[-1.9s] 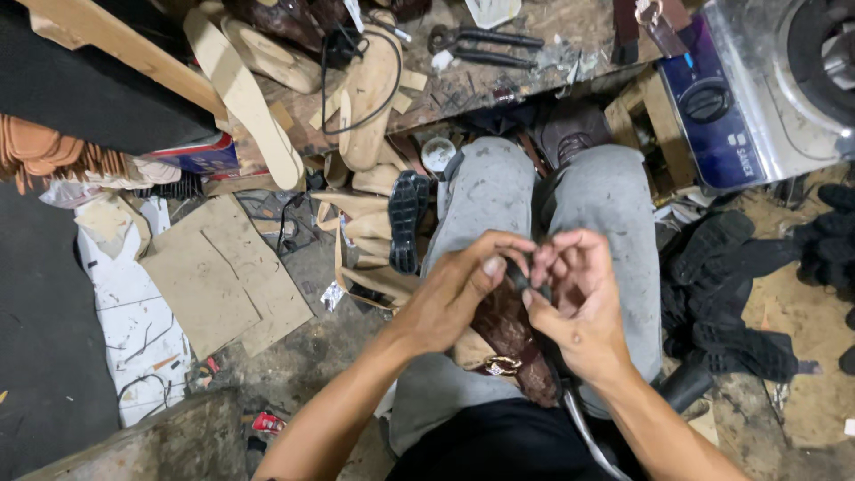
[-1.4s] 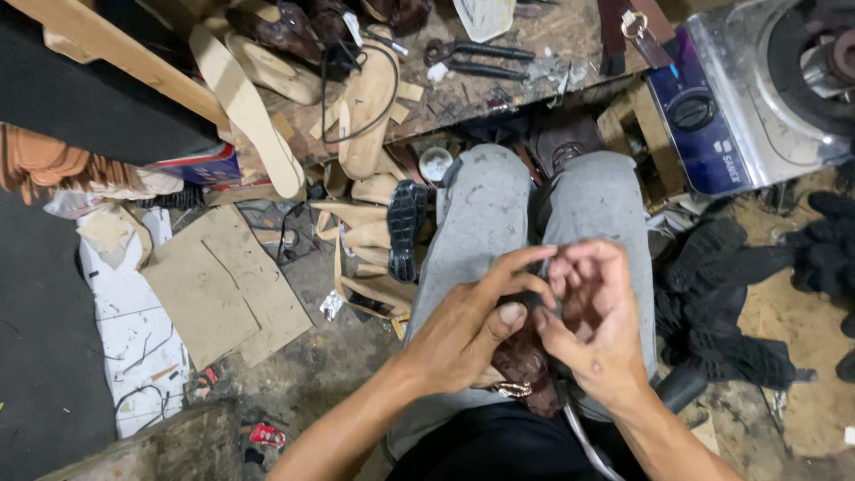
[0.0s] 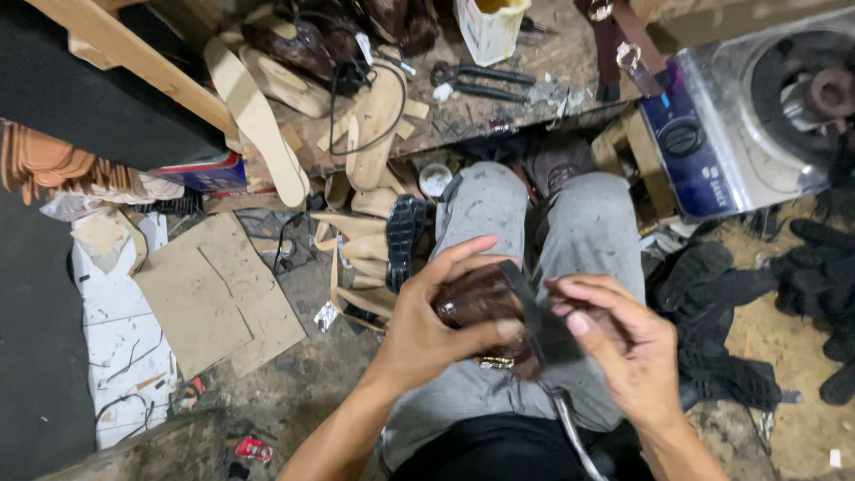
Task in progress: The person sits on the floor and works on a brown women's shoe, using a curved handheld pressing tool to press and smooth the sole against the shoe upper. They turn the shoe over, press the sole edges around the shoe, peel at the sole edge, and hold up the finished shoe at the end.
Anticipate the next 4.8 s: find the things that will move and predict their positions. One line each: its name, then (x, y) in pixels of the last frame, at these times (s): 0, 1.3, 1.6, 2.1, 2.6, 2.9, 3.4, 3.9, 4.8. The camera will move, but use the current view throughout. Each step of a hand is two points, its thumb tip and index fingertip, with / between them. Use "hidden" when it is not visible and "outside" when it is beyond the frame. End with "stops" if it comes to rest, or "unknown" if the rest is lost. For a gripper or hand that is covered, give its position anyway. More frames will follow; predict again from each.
brown patterned buckle shoe on a wooden last: (497, 321) (561, 222) (564, 215) (580, 155) (602, 158) (608, 159) (582, 207) (544, 353) (538, 327)
curved metal cobbler's hammer with black handle: (572, 432) (572, 432) (572, 432) (572, 432) (572, 432) (572, 432) (572, 432) (606, 455) (657, 315)
left hand: (508, 331)/(491, 241) (586, 165)/(564, 166) (589, 143)/(567, 151) (536, 223)/(523, 118) (551, 200)/(560, 106) (553, 201)/(564, 104) (561, 214)/(556, 178) (533, 356)/(528, 274) (562, 288)/(564, 276)
right hand: (573, 318)/(563, 291) (588, 258)/(618, 219) (555, 260)/(637, 151) (670, 133)/(657, 108) (659, 110)/(630, 115) (675, 114)/(645, 114) (654, 117)/(633, 123) (627, 470)/(596, 447) (645, 334)/(625, 315)

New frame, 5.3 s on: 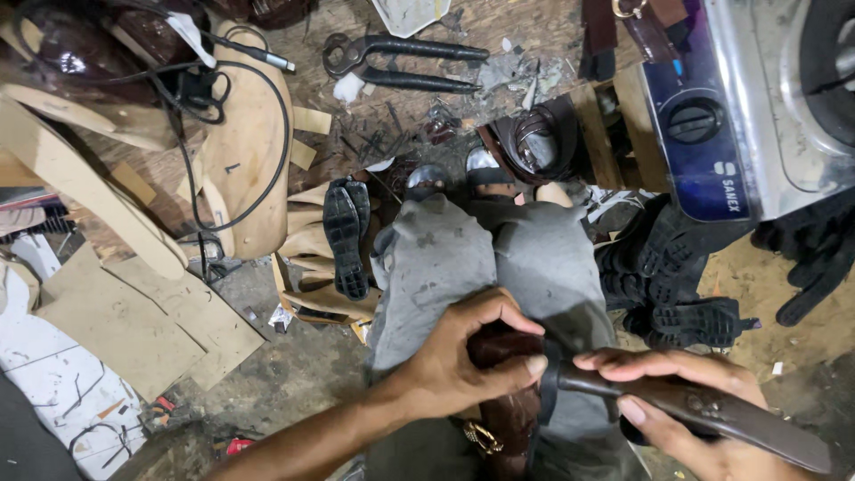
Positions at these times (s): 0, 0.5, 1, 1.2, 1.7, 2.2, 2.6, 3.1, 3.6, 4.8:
brown patterned buckle shoe on a wooden last: (509, 405) (511, 408) (513, 404) (507, 393) (501, 426) outside outside (585, 329) (577, 331) (580, 347)
curved metal cobbler's hammer with black handle: (681, 401) (671, 399) (686, 380) (680, 350) outside outside stops
left hand: (540, 369)/(534, 340) (536, 350)/(536, 341) (538, 355)/(535, 341) (531, 327)/(529, 324) (463, 338)/(487, 341) outside (533, 474)/(541, 442) (379, 335)/(392, 270) (364, 346)/(377, 272) (442, 430)/(428, 353)
right hand: (625, 402)/(614, 380) (627, 389)/(610, 361) (633, 394)/(620, 363) (621, 349)/(605, 328) (565, 480)/(531, 455) outside outside/(588, 480) (737, 405)/(715, 332) (771, 379)/(706, 310) (712, 312)/(648, 264)

